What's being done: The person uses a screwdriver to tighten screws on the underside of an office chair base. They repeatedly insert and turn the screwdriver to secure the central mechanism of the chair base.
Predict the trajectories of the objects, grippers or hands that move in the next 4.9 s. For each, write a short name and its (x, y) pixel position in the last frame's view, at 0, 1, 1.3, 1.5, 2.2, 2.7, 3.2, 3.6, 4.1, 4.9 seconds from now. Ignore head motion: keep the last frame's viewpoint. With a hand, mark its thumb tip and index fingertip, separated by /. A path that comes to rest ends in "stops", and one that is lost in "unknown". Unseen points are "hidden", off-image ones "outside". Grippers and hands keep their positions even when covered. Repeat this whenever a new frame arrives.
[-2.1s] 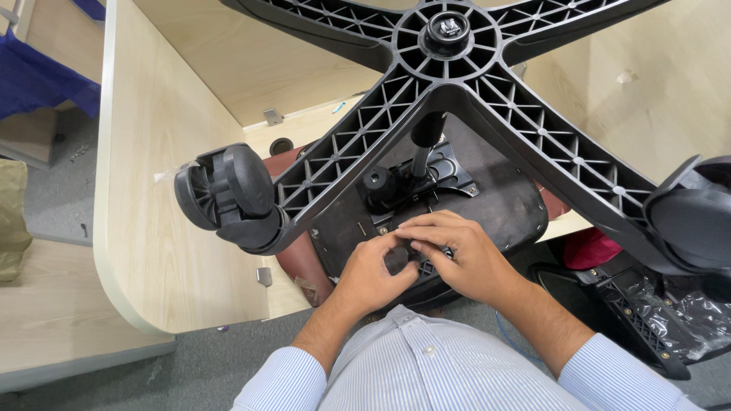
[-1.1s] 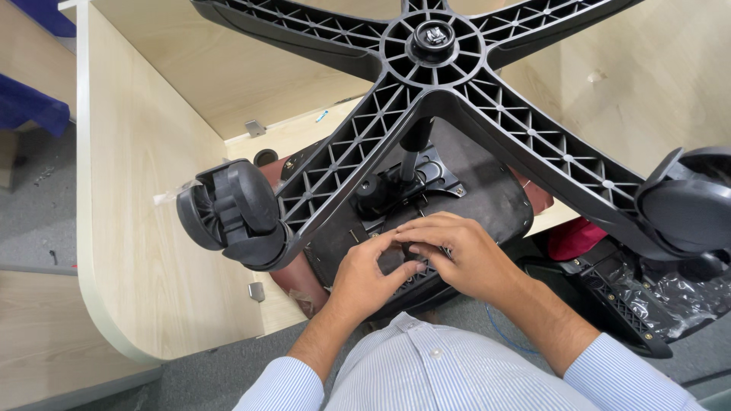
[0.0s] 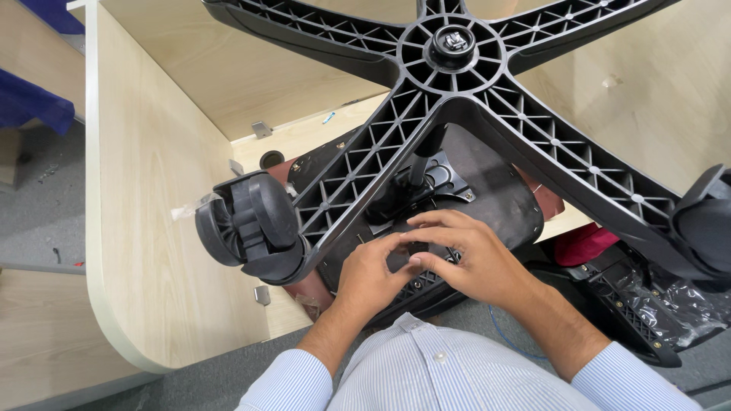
left hand: (424, 265)/(413, 240) (426, 267)/(415, 241) (431, 270)/(414, 249) (430, 271)/(412, 252) (432, 272)/(415, 254) (427, 269)/(419, 248) (429, 273)/(417, 254) (424, 277)/(414, 260) (427, 274)/(410, 260) (427, 268)/(419, 258)

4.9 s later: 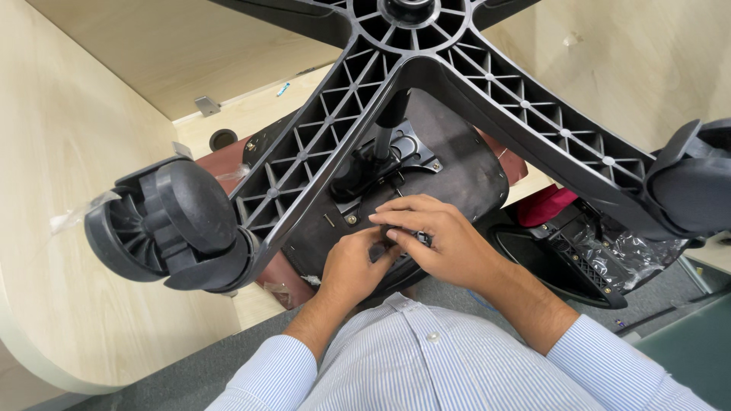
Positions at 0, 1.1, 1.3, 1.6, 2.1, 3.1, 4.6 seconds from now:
left hand: (402, 248)/(393, 238) (389, 270)/(383, 261) (389, 269)/(385, 261) (389, 266)/(383, 261) (408, 277)/(390, 250) (406, 245)/(387, 225) (407, 246)/(391, 222)
right hand: (393, 235)/(374, 218) (395, 241)/(379, 219) (391, 243)/(376, 221) (389, 248)/(380, 228) (398, 239)/(375, 219) (393, 244)/(382, 223) (398, 243)/(391, 215)

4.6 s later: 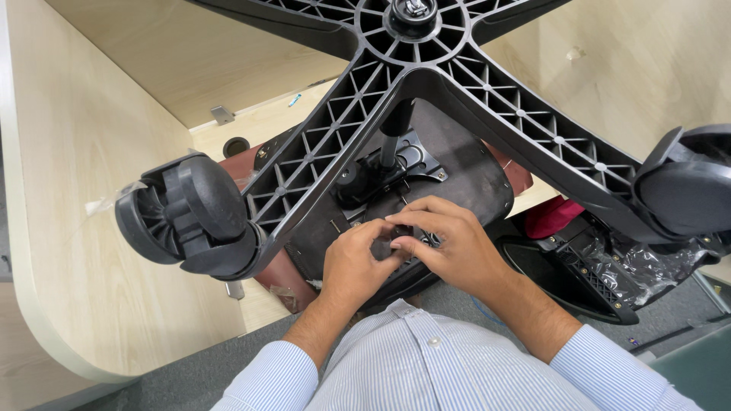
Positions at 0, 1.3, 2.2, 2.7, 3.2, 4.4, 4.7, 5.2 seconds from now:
left hand: (407, 249)/(393, 227) (409, 251)/(398, 230) (408, 250)/(398, 232) (407, 249)/(389, 232) (405, 249)/(391, 231) (410, 255)/(397, 243) (411, 255)/(397, 245) (411, 251)/(397, 221)

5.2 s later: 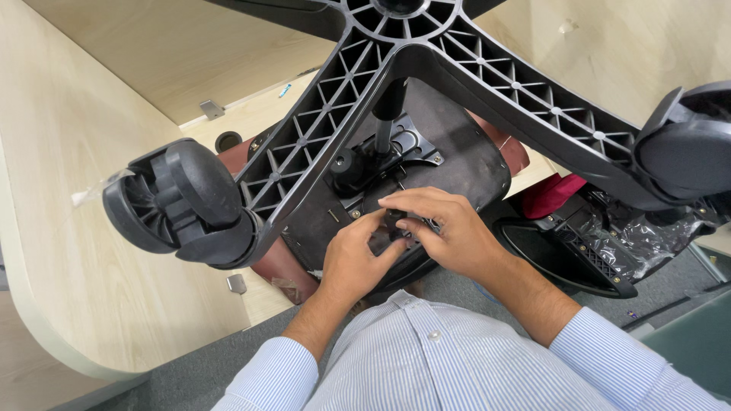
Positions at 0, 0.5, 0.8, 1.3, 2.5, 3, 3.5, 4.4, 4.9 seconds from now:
black-handled screwdriver: (394, 217) (392, 221) (397, 220) (406, 219) (437, 201) (454, 200) (465, 188) (485, 170) (489, 169)
black five-star chair base with casters: (401, 6) (401, 6) (401, 6) (401, 6) (401, 6) (401, 6) (401, 6) outside (383, 31)
brass-colored screw: hidden hidden hidden (376, 250) (349, 227) (347, 224) stops
left hand: (409, 242)/(394, 212) (403, 243)/(389, 224) (383, 248)/(386, 218) (390, 256)/(391, 241) (353, 227)/(346, 221) (397, 222)/(388, 203) (415, 183)/(421, 178) (520, 130)/(502, 119) (553, 91)/(535, 94)
right hand: (402, 225)/(384, 202) (398, 229)/(382, 213) (405, 225)/(386, 202) (408, 228)/(397, 207) (442, 208)/(439, 185) (460, 210)/(461, 187) (473, 195)/(472, 170) (481, 182)/(476, 148) (491, 178)/(488, 148)

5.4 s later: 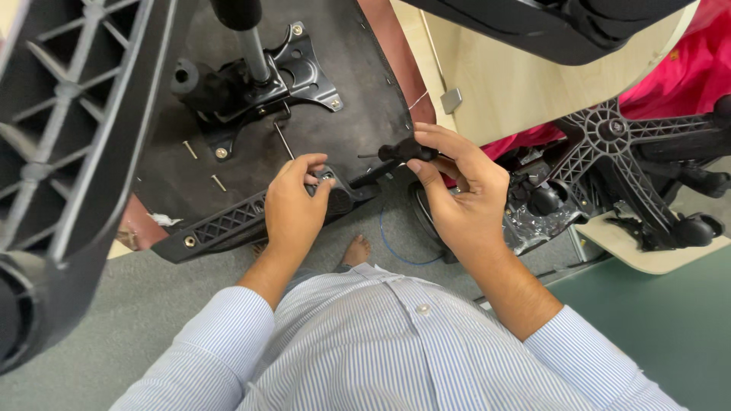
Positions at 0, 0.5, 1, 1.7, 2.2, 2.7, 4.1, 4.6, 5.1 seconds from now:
black-handled screwdriver: (402, 151) (385, 171) (382, 170) (378, 168) (374, 166) (375, 166) (363, 159) (361, 151) (354, 155)
left hand: (331, 183)/(324, 159) (327, 194)/(321, 172) (367, 215)/(342, 177) (370, 210)/(337, 164) (369, 209)/(337, 164) (371, 210)/(339, 166) (361, 182)/(355, 159) (352, 174)/(345, 161) (351, 171)/(348, 150)
right hand: (416, 162)/(420, 134) (396, 182)/(397, 154) (388, 183)/(386, 154) (383, 179)/(381, 152) (382, 177)/(380, 151) (382, 177)/(380, 151) (363, 162)/(351, 141) (357, 165)/(351, 130) (354, 159)/(347, 135)

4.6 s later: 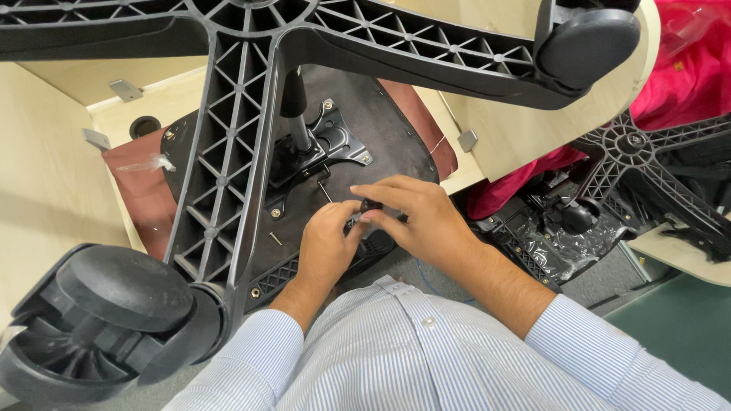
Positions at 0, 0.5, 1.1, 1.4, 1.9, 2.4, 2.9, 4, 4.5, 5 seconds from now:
black-handled screwdriver: (369, 207) (363, 211) (365, 208) (352, 221) (357, 220) (364, 211) (365, 210) (371, 204) (369, 205) (366, 211)

